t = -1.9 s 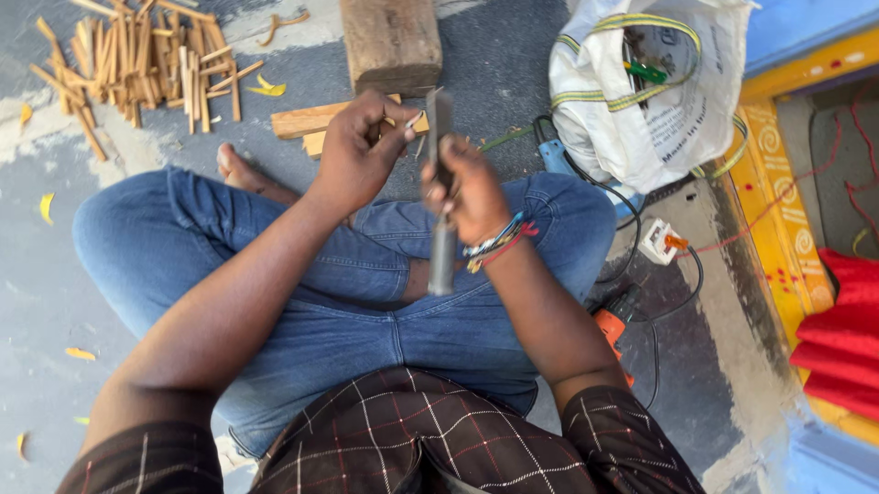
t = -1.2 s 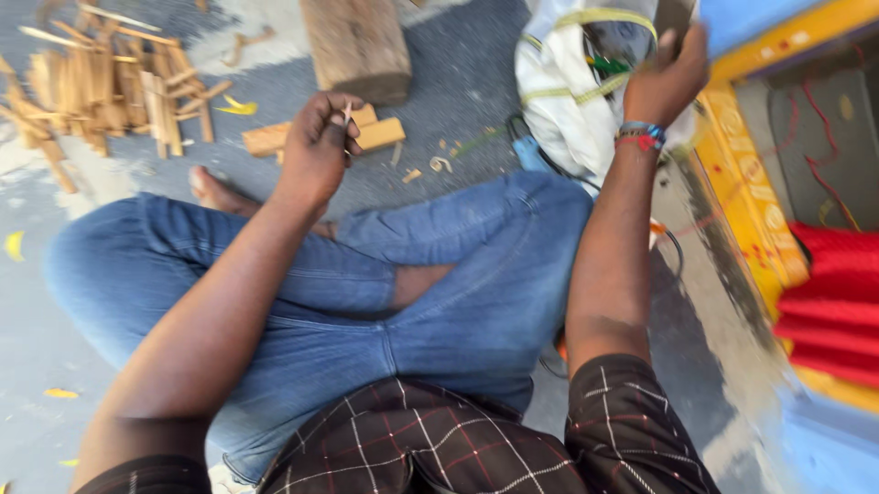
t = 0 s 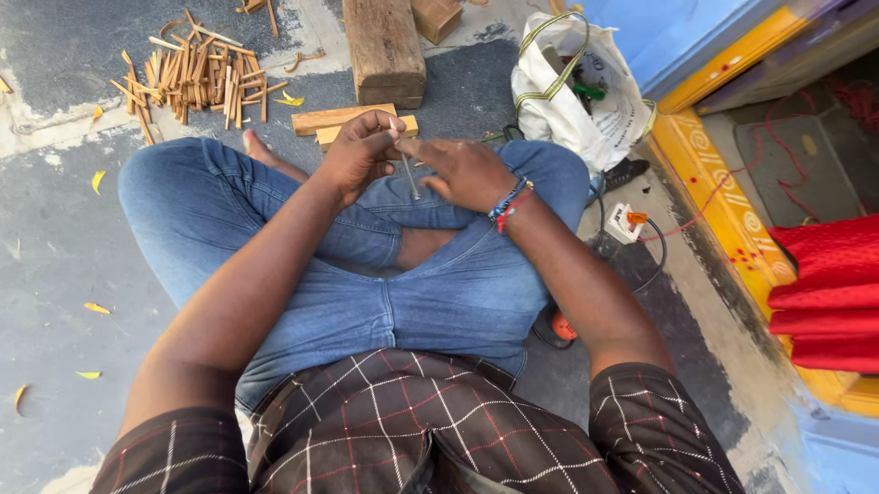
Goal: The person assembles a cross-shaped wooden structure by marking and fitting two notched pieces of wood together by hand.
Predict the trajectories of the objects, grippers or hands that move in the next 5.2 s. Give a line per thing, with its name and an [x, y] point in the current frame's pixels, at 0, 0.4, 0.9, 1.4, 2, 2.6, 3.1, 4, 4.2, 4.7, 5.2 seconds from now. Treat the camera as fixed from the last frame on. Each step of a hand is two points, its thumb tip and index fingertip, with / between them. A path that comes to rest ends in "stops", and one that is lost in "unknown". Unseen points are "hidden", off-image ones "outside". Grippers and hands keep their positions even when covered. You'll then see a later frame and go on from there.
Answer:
pencil: [408, 169] [498, 226] [465, 231] [415, 129] [428, 39] [416, 114] [418, 159] [445, 108] [417, 135] [439, 108] [463, 79]
light wooden batten: [343, 118] [343, 118] [355, 120] [345, 141] [347, 144] [358, 139] [335, 139] [360, 117] [341, 114] [334, 99] [363, 130]
light wooden batten: [365, 130] [365, 130] [377, 134] [373, 157] [373, 153] [371, 134] [393, 150] [410, 80] [384, 105] [419, 111] [432, 85]
large weathered wood block: [383, 48] [383, 48] [383, 48] [383, 48] [383, 18] [389, 46] stops
left hand: [399, 131]/[400, 126] [454, 171]/[468, 145] [362, 165]/[352, 116] [366, 188]/[368, 128] [360, 176]/[370, 133] [353, 155]/[347, 129] [369, 150]/[375, 107] [348, 127]/[359, 132] [339, 128]/[335, 118] [322, 125]/[313, 106] [363, 162]/[376, 130]
right hand: [424, 185]/[400, 142] [496, 225]/[486, 212] [463, 244]/[440, 236] [403, 156]/[401, 117] [403, 78]/[413, 27] [407, 143]/[405, 125] [400, 178]/[407, 161] [426, 117]/[416, 112] [390, 150]/[395, 129] [415, 155]/[436, 128] [422, 118]/[448, 90]

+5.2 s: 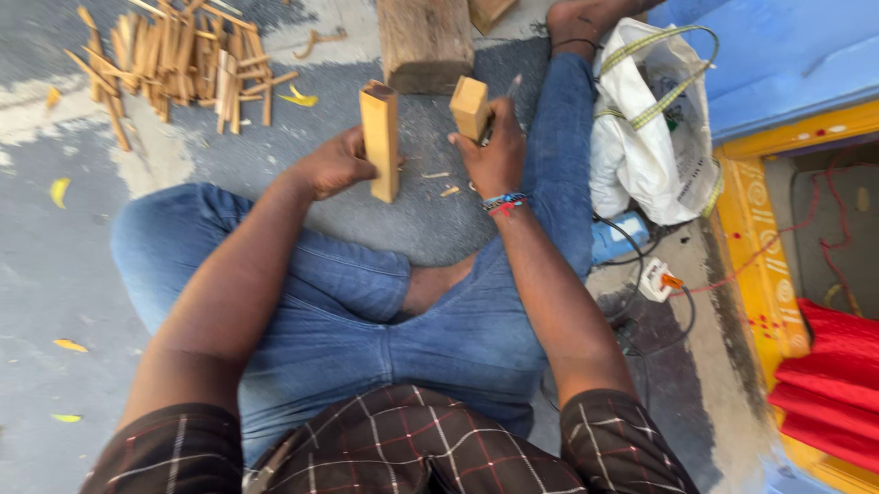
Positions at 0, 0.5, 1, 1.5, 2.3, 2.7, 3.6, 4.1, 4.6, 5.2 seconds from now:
pencil: [504, 102] [466, 150] [457, 143] [448, 135] [426, 140] [427, 164] [429, 138] [427, 154] [429, 137] [401, 124]
light wooden batten: [380, 141] [324, 110] [353, 152] [337, 157] [341, 151] [332, 163] [340, 164] [340, 165] [364, 180] [372, 199]
light wooden batten: [470, 113] [444, 130] [435, 149] [418, 141] [421, 171] [424, 192] [399, 187] [421, 183] [436, 166] [419, 147]
left hand: [376, 177]/[395, 139] [334, 139]/[310, 106] [355, 173]/[339, 141] [410, 161]/[411, 112] [359, 159]/[371, 126] [347, 162]/[364, 142] [395, 147]/[380, 128] [373, 171]/[370, 126] [382, 166]/[356, 131] [380, 134]/[376, 126]
right hand: [450, 137]/[486, 114] [430, 154]/[456, 149] [451, 132]/[442, 144] [434, 154]/[428, 135] [401, 154]/[403, 133] [407, 172]/[407, 156] [410, 154]/[408, 135] [409, 169]/[402, 151] [425, 157]/[413, 144] [403, 162]/[403, 143]

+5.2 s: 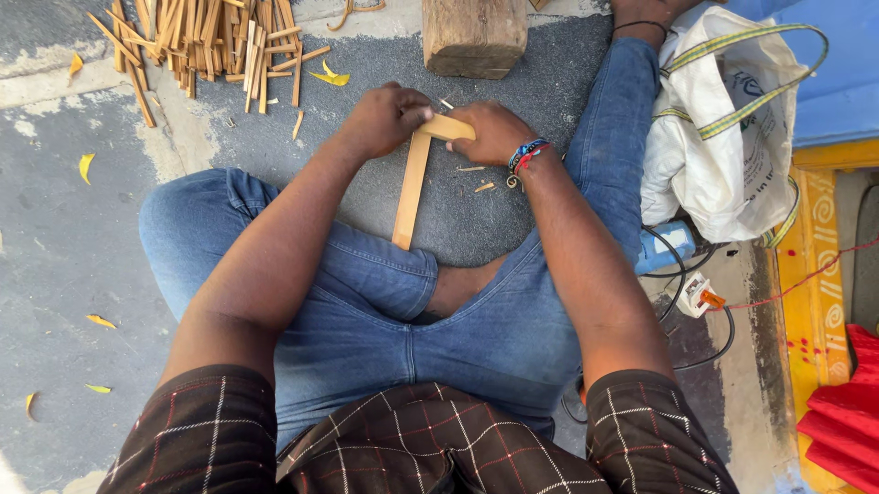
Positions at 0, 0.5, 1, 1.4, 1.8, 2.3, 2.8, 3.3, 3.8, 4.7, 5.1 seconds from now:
pencil: [450, 108] [453, 102] [456, 99] [449, 97] [439, 94] [443, 107] [446, 102] [445, 100] [445, 100] [488, 155] [454, 144]
left hand: [429, 117]/[424, 109] [429, 114]/[419, 120] [430, 109]/[419, 118] [430, 109]/[420, 119] [426, 104]/[419, 112] [410, 108]/[415, 110] [426, 121]/[420, 116] [428, 119]/[423, 115] stops
right hand: [450, 147]/[451, 128] [448, 143]/[452, 125] [449, 140]/[453, 125] [442, 139]/[443, 120] [432, 132]/[433, 108] [434, 131]/[439, 121] [433, 129]/[439, 118] [434, 126]/[437, 115] [436, 126]/[437, 115] [469, 148]/[460, 140] [446, 145]/[451, 138]

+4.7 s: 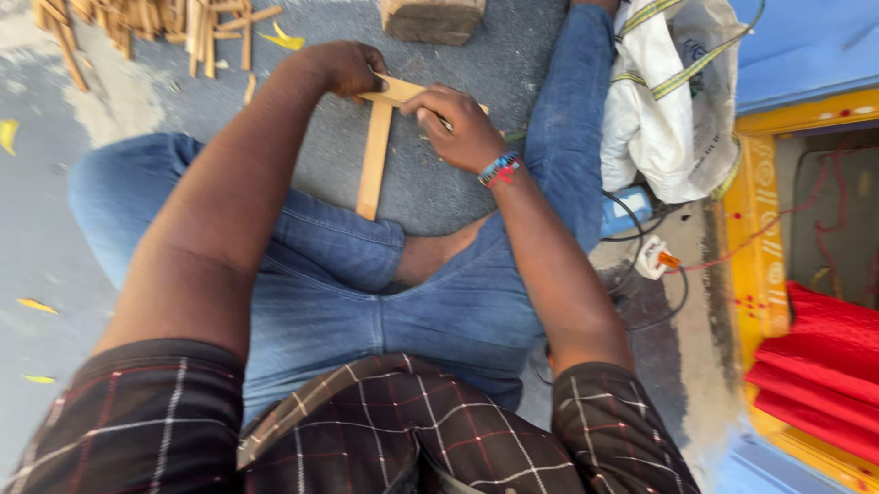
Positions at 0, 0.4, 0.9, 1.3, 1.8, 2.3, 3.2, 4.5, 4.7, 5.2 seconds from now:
pencil: [439, 119] [404, 108] [414, 108] [413, 111] [422, 112] [423, 107] hidden [424, 75] [418, 75] [415, 75]
light wooden batten: [375, 151] [375, 151] [375, 151] [375, 151] [375, 151] [375, 151] [353, 138] [368, 117] [366, 110] [373, 104]
left hand: [385, 86]/[380, 80] [382, 80]/[380, 75] [385, 81]/[379, 74] [386, 80]/[380, 75] [376, 77]/[372, 73] [374, 75]/[372, 70] [379, 118]/[344, 83] [387, 94]/[362, 82] [383, 89]/[354, 79] [378, 73]/[361, 81]
right hand: [419, 112]/[409, 103] [396, 110]/[400, 102] [404, 109]/[409, 105] [406, 110]/[412, 105] [410, 110]/[416, 103] [417, 107]/[421, 103] [422, 108]/[427, 82] [416, 114]/[414, 93] [413, 114]/[411, 95] [409, 116]/[408, 98]

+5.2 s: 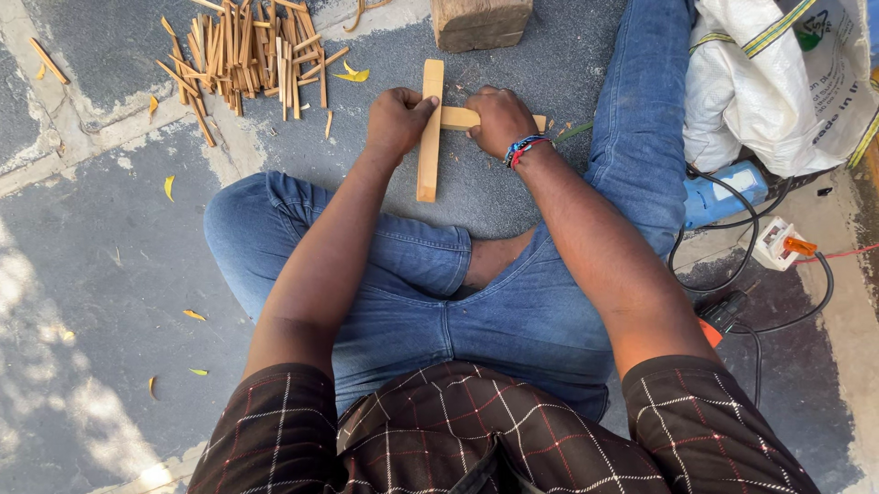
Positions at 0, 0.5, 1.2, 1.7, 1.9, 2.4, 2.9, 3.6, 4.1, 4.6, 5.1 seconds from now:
pencil: [470, 93] [467, 93] [446, 81] [446, 81] [448, 85] [449, 85] [448, 84] [460, 99] [463, 109] [451, 111] [459, 121]
left hand: [435, 99]/[422, 109] [433, 96]/[415, 115] [429, 90]/[414, 110] [429, 94]/[411, 104] [427, 100]/[412, 104] [428, 98]/[406, 102] [427, 97]/[407, 98] [428, 98]/[407, 93] [429, 99]/[422, 101] [426, 98]/[411, 95] [420, 99]/[412, 102]
right hand: [469, 133]/[466, 116] [469, 132]/[469, 116] [439, 113]/[440, 95] [439, 114]/[440, 103] [440, 114]/[443, 104] [441, 115]/[443, 105] [441, 113]/[442, 101] [447, 103]/[453, 74] [459, 108]/[451, 101] [448, 113]/[445, 106] [456, 121]/[445, 118]

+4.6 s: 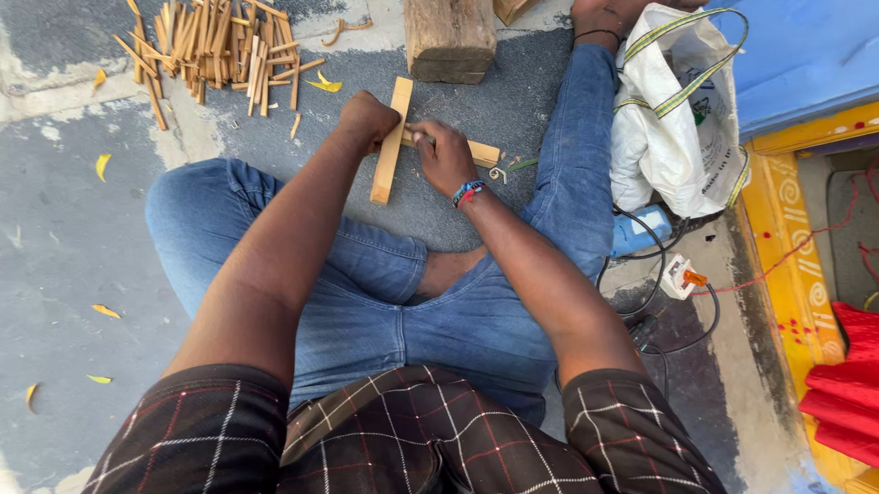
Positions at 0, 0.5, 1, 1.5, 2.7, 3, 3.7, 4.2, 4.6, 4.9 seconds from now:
pencil: [419, 134] [425, 145] hidden hidden [426, 165] [426, 196] stops
light wooden batten: [391, 140] [384, 142] [341, 143] [353, 171] [399, 198] stops
light wooden batten: [442, 144] [442, 144] [454, 148] [447, 153] [403, 180] [398, 197] [391, 193] stops
left hand: [394, 121]/[378, 117] [385, 122]/[377, 124] [356, 124]/[344, 119] [372, 164]/[352, 149] [404, 161]/[378, 138] [396, 173]/[374, 151] [391, 170]/[369, 152] stops
right hand: [417, 136]/[414, 129] [422, 144]/[412, 140] [458, 157]/[458, 144] [450, 165]/[460, 150] [400, 195]/[417, 183] [404, 210]/[405, 206] stops

